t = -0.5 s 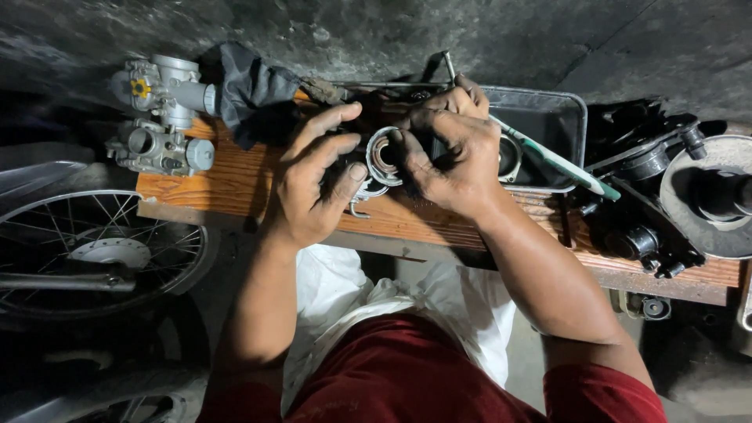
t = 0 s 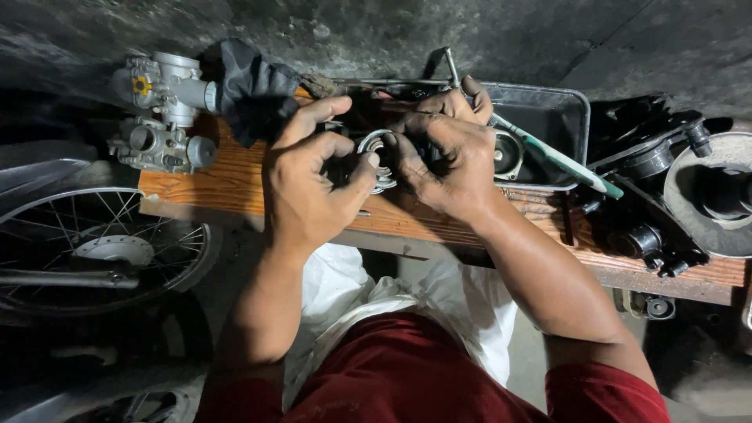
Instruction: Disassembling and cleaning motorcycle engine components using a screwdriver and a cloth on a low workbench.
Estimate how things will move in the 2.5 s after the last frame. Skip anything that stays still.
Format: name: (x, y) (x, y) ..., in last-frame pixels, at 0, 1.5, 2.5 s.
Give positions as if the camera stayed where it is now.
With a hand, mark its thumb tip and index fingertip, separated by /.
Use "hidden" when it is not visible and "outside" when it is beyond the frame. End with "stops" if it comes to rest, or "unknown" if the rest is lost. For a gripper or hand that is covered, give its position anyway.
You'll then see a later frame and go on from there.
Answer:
right hand: (401, 149)/(399, 135) (405, 159)/(403, 139) (421, 154)/(424, 126)

